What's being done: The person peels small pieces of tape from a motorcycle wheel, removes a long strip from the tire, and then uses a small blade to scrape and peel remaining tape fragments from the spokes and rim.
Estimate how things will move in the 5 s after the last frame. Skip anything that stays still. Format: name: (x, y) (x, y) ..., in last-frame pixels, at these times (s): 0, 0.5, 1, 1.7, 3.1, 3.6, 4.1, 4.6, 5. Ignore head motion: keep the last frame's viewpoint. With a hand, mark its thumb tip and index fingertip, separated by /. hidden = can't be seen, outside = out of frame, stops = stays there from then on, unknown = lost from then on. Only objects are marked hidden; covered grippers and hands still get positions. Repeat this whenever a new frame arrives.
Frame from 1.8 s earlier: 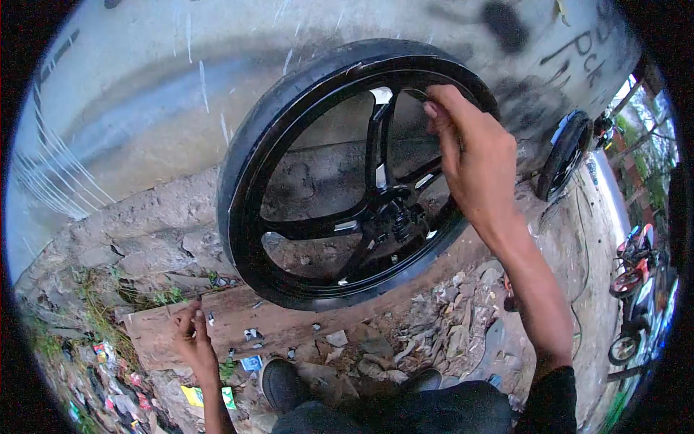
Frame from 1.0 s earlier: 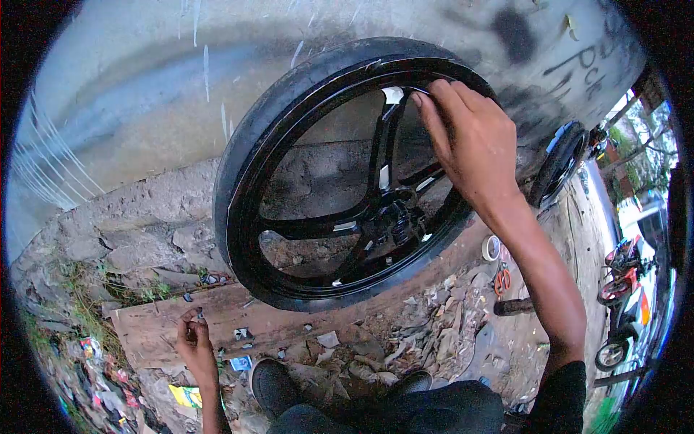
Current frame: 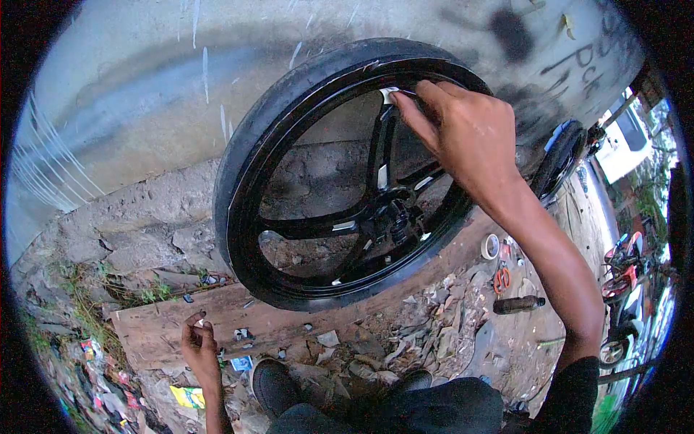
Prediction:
small metal blade: (406, 92) (405, 98) (409, 106) (465, 306) hidden hidden hidden hidden hidden
small black-painted tape piece: (387, 110) (387, 110) (387, 110) (387, 110) (389, 97) (374, 99) (365, 105) (354, 125) hidden
left hand: (206, 326)/(202, 317) (210, 324)/(208, 315) (196, 330)/(190, 323) (408, 166)/(416, 132) (402, 116)/(401, 102) (386, 122)/(388, 106) (379, 132)/(377, 115) (360, 142)/(359, 123) (168, 294)/(163, 306)
right hand: (401, 102)/(429, 106) (401, 108)/(430, 112) (405, 119)/(434, 122) (449, 306)/(448, 313) (387, 380)/(383, 376) (384, 380)/(381, 377) (389, 378)/(385, 379) (388, 379)/(388, 374) (391, 373)/(383, 374)

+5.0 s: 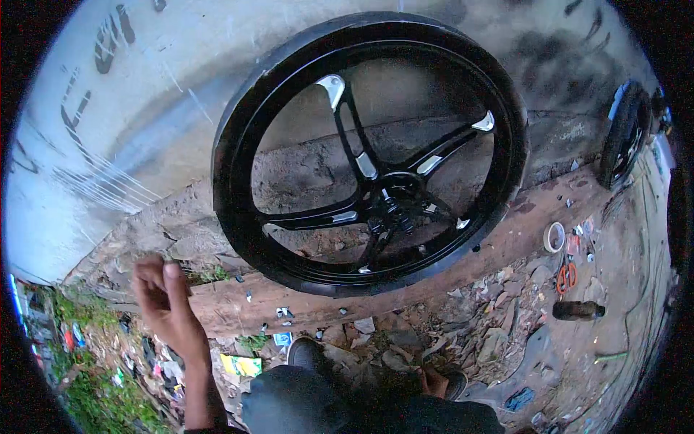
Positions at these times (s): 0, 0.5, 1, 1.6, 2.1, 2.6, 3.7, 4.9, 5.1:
small metal blade: hidden hidden hidden (440, 348) (388, 333) (363, 336) (394, 319) (346, 325) (307, 315)
thin cotton swab: hidden hidden hidden hidden hidden hidden (425, 324) (487, 258) (486, 251)
left hand: (170, 265)/(169, 274) (262, 334)/(266, 330) (161, 216)/(180, 191) (389, 337)/(392, 318) (385, 350)/(383, 346) (366, 349)/(365, 343) (413, 329)/(412, 311) (360, 329)/(353, 319) (318, 318)/(313, 308)
right hand: (426, 369)/(420, 369) (456, 380)/(450, 381) (452, 380)/(447, 379) (447, 346)/(433, 337) (479, 291)/(482, 283) (497, 252)/(501, 248) (432, 331)/(439, 322) (493, 267)/(496, 261) (490, 258)/(493, 252)

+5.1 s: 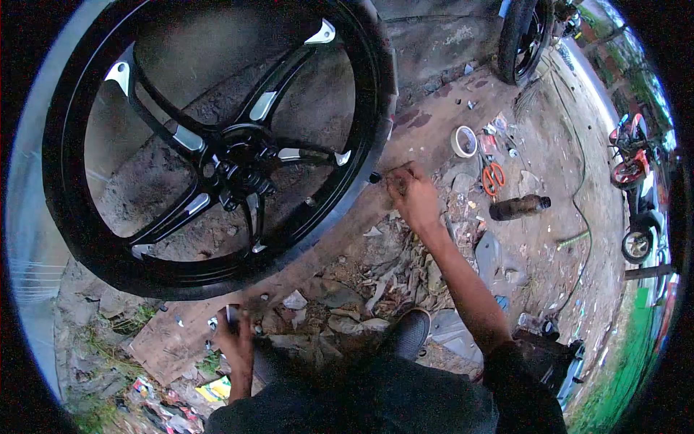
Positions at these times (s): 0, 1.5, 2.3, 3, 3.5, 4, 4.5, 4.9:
small metal blade: (232, 317) (219, 316) stops
thin cotton swab: (386, 178) hidden (229, 160) (197, 148) stops
left hand: (243, 315)/(235, 307) (227, 316)/(204, 304) stops
right hand: (393, 184)/(395, 176) (395, 183)/(399, 176) (239, 167)/(240, 155) (206, 154)/(204, 144) stops

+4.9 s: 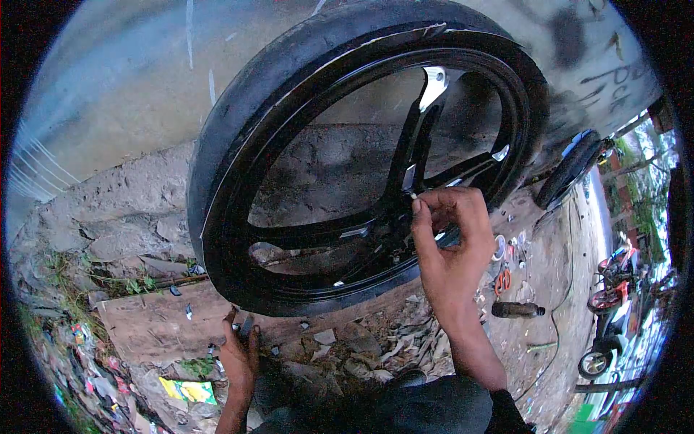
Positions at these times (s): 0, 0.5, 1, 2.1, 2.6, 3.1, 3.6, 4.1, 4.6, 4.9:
small metal blade: (246, 324) (247, 324) (247, 325) (249, 329) (232, 321) (206, 331) (227, 342) (249, 351) (270, 360) (273, 357)
thin cotton swab: (414, 196) (416, 194) (418, 193) (509, 289) (427, 351) (471, 328) (463, 275) (461, 287) (455, 261) (450, 259)
left hand: (256, 330)/(233, 313) (255, 330)/(231, 312) (253, 330)/(231, 314) (256, 330)/(236, 312) (244, 321)/(237, 320) (221, 328)/(219, 336) (270, 355)/(268, 361) (273, 356)/(270, 361) (282, 360)/(281, 359) (283, 359)/(282, 357)
right hand: (424, 209)/(430, 201) (425, 208)/(431, 200) (426, 207)/(433, 199) (494, 295)/(498, 297) (426, 355)/(430, 352) (462, 333)/(464, 333) (462, 280)/(463, 278) (459, 293)/(460, 291) (453, 266)/(457, 262) (451, 264)/(454, 260)

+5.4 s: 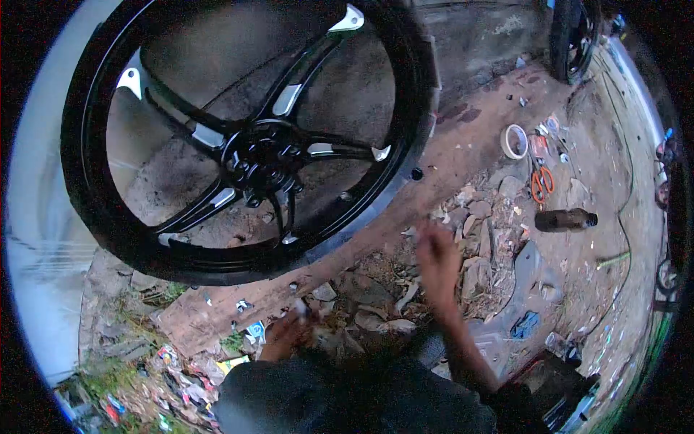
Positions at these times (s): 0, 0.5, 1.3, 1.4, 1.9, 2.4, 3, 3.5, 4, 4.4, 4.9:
black motorcycle wheel with tire: (264, 157) (264, 157) (264, 157) (264, 157) (264, 157) (266, 154) (241, 197) (207, 236) (207, 237) (227, 233) (324, 226)
small metal blade: (300, 309) (368, 300) (441, 284) (441, 285) (443, 280) (437, 297) (452, 298) (532, 226) (457, 116) (451, 103) (542, 211)
left hand: (294, 315)/(307, 314) (352, 301)/(367, 293) unknown
right hand: (415, 240)/(417, 227) (372, 300)/(366, 296) (443, 286)/(438, 284) (443, 287)/(438, 284) (442, 284)/(438, 279) (434, 301)/(433, 302) (455, 297)/(447, 299) (544, 216)/(526, 212) (472, 95)/(441, 92) (467, 88)/(443, 83) (558, 196)/(542, 185)

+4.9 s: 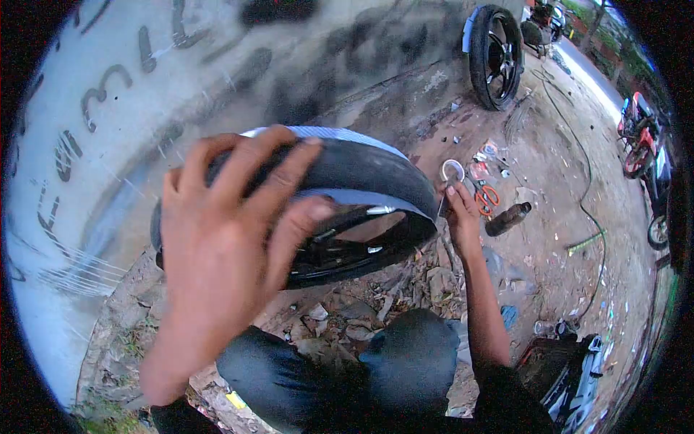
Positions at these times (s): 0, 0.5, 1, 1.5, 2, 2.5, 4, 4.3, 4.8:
black motorcycle wheel with tire: (309, 230) (335, 231) (379, 223) (314, 245) (267, 279) (249, 278) (258, 220) stops
small metal blade: (444, 202) (450, 219) (456, 236) (462, 253) (390, 250) (365, 233) (324, 238) (320, 249) (326, 259)
left hand: (298, 205)/(304, 148) (492, 243)/(479, 212) (460, 215)/(452, 202) (277, 318)/(332, 290) (242, 399)/(245, 343) (100, 253)/(93, 221) (150, 129)/(165, 114) (155, 137)/(162, 122) (121, 154)/(126, 136)
right hand: (450, 189)/(440, 187) (494, 216)/(487, 206) (508, 260)/(505, 247) (465, 244)/(454, 242) (392, 250)/(381, 251) (369, 236)/(359, 238) (326, 242)/(323, 248) (321, 256)/(319, 258) (324, 267)/(326, 263)

